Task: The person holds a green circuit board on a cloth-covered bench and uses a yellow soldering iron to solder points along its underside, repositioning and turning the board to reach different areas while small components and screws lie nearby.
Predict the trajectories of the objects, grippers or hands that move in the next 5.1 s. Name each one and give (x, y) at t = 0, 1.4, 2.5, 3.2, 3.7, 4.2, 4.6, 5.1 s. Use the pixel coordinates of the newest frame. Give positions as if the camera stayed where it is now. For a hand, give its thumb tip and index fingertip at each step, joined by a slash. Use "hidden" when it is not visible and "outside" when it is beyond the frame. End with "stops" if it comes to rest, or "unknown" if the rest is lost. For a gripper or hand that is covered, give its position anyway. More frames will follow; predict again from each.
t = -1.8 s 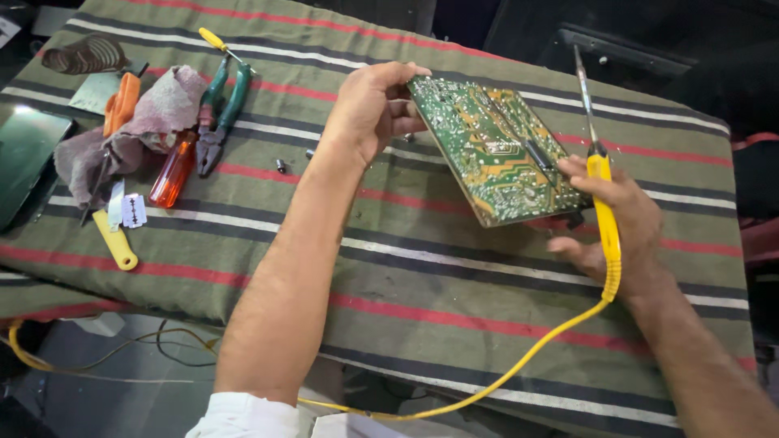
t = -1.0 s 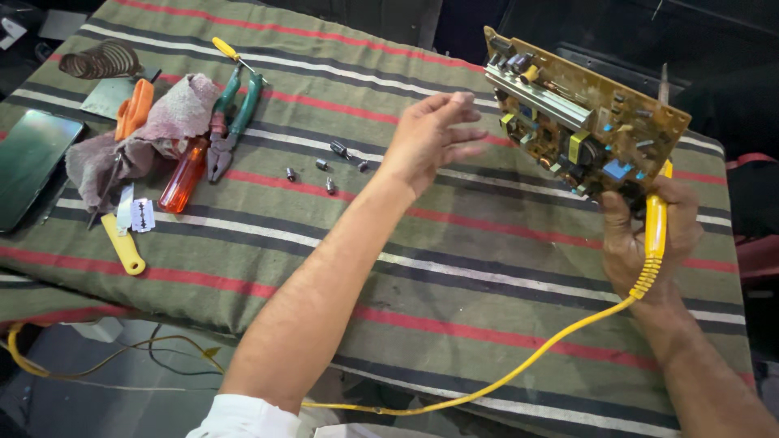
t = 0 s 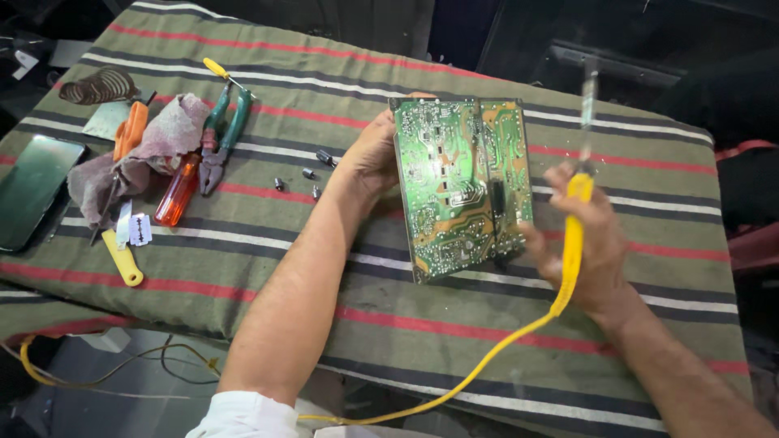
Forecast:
green circuit board: (463, 185) (511, 195) (508, 196) (509, 186) (506, 183) (506, 183) (502, 184) (500, 184)
yellow soldering iron: (579, 195) (564, 122) (604, 228) (579, 233) (574, 230) (574, 233) (569, 233) (564, 233)
left hand: (428, 114)/(437, 101) (456, 189)/(465, 182) (447, 199)/(462, 188) (453, 191)/(467, 180) stops
right hand: (518, 225)/(554, 198) (535, 144)/(548, 119) (661, 237)/(618, 230) (607, 225)/(583, 230) (600, 219)/(573, 226) (598, 223)/(572, 229) (594, 223)/(567, 229) (587, 223)/(561, 228)

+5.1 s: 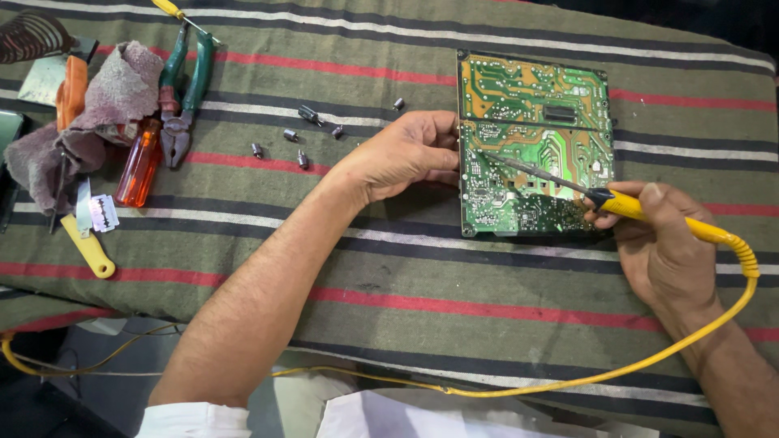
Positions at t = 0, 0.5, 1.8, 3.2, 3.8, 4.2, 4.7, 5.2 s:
green circuit board: (536, 144) (536, 146) (539, 142) (539, 145) (528, 165) (528, 165) (541, 172) (537, 196)
yellow soldering iron: (618, 203) (618, 204) (620, 200) (616, 204) (617, 212) (625, 214) (700, 213) (770, 185)
left hand: (468, 160)/(489, 140) (465, 161)/(486, 143) (464, 157)/(487, 140) (462, 155)/(485, 142) (400, 148)/(415, 141) (368, 99)/(352, 102) (477, 129)/(480, 98) (463, 162)/(463, 168)
right hand: (652, 190)/(613, 197) (650, 192)/(612, 197) (660, 187)/(617, 193) (642, 201)/(613, 189) (643, 206)/(612, 198) (653, 209)/(622, 204) (748, 209)/(703, 208) outside/(771, 180)

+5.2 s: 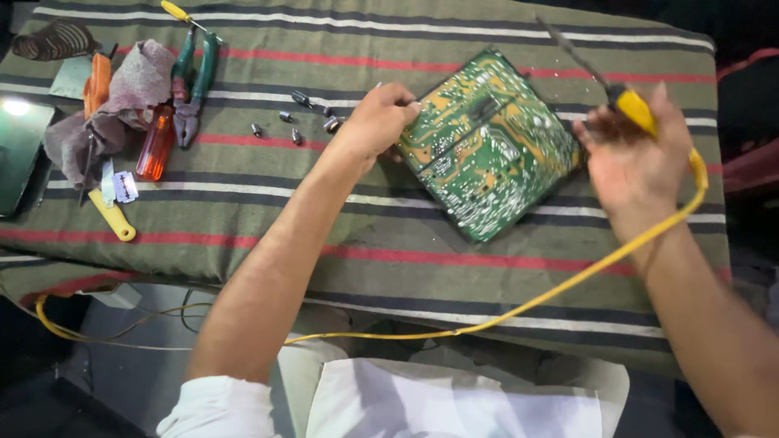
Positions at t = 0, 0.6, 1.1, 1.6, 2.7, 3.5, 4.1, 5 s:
green circuit board: (489, 146) (468, 136) stops
yellow soldering iron: (628, 102) (663, 134) (646, 234) (672, 237) (502, 234) (491, 235) (477, 241) (467, 245)
left hand: (418, 104)/(419, 112) (396, 123)/(378, 126) (446, 155)/(451, 99) (425, 169)/(441, 102) (420, 173)/(430, 101) stops
right hand: (668, 92)/(630, 99) (689, 132)/(676, 123) (637, 246)/(641, 222) (671, 252)/(675, 227) (503, 239)/(505, 225) (491, 247)/(487, 230) (479, 260)/(468, 239) (469, 269)/(456, 244)

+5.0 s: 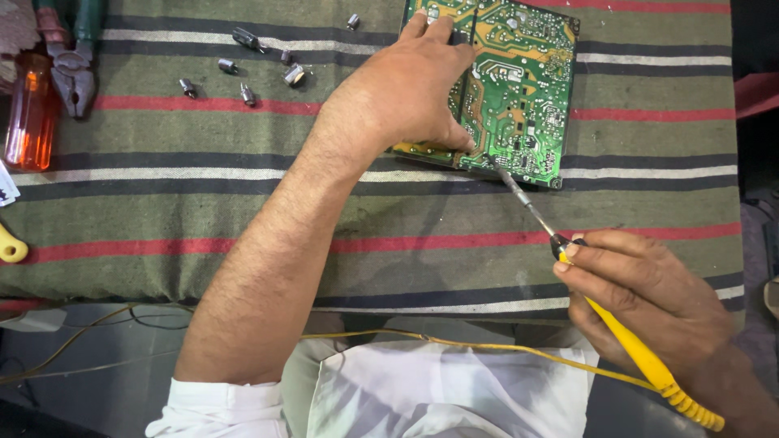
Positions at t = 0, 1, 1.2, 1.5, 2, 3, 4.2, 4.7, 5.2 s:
yellow soldering iron: (571, 263) (566, 266) (562, 271) (576, 268) (717, 242) (665, 228) (735, 215) (729, 119) (719, 108)
left hand: (461, 150)/(471, 46) (461, 150)/(472, 44) (462, 151)/(474, 46) (464, 154)/(479, 44) (469, 157)/(483, 49) (466, 174)/(484, 56) (496, 179)/(493, 48) (511, 153)/(498, 30) (508, 154)/(505, 31)
right hand: (571, 293)/(561, 266) (579, 315)/(553, 273) (586, 326)/(545, 280) (598, 317)/(563, 271) (734, 256)/(739, 247) (681, 228)/(700, 232) (727, 207)/(736, 202) (751, 110)/(735, 116) (753, 97)/(740, 106)

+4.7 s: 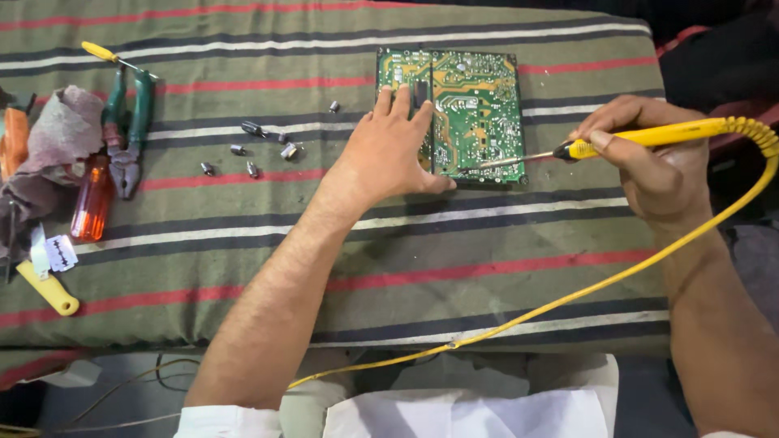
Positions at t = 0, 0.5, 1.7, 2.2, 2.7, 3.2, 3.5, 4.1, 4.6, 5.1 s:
yellow soldering iron: (590, 147) (591, 140) (578, 131) stops
right hand: (602, 139)/(594, 145) (612, 130)/(606, 137) (595, 110)/(587, 118) stops

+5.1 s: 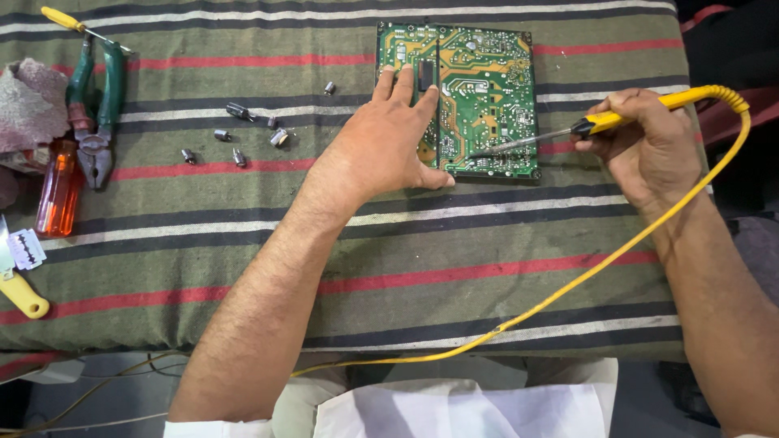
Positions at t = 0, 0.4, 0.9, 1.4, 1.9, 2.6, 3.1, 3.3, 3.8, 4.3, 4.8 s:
yellow soldering iron: (604, 122) (605, 121) (627, 106) (636, 117) (639, 138) (677, 96) (667, 100) (667, 99) (671, 99) (669, 94) (701, 86)
left hand: (445, 189)/(429, 86) (445, 190)/(428, 86) (445, 183)/(429, 79) (380, 64)/(365, 11) (395, 76)/(379, 26) (449, 52)/(441, 63) (520, 111)/(482, 127) (526, 130)/(478, 137) (487, 96)/(484, 97) (501, 124)/(534, 84) (392, 33)/(375, 27)
right hand: (625, 97)/(616, 108) (627, 96)/(617, 106) (655, 90)/(648, 91) (648, 105)/(652, 107) (634, 130)/(636, 126) (738, 58)/(702, 70) (724, 62)/(685, 81) (720, 60)/(686, 88) (723, 61)/(690, 89) (723, 57)/(692, 85) (750, 61)/(716, 86)

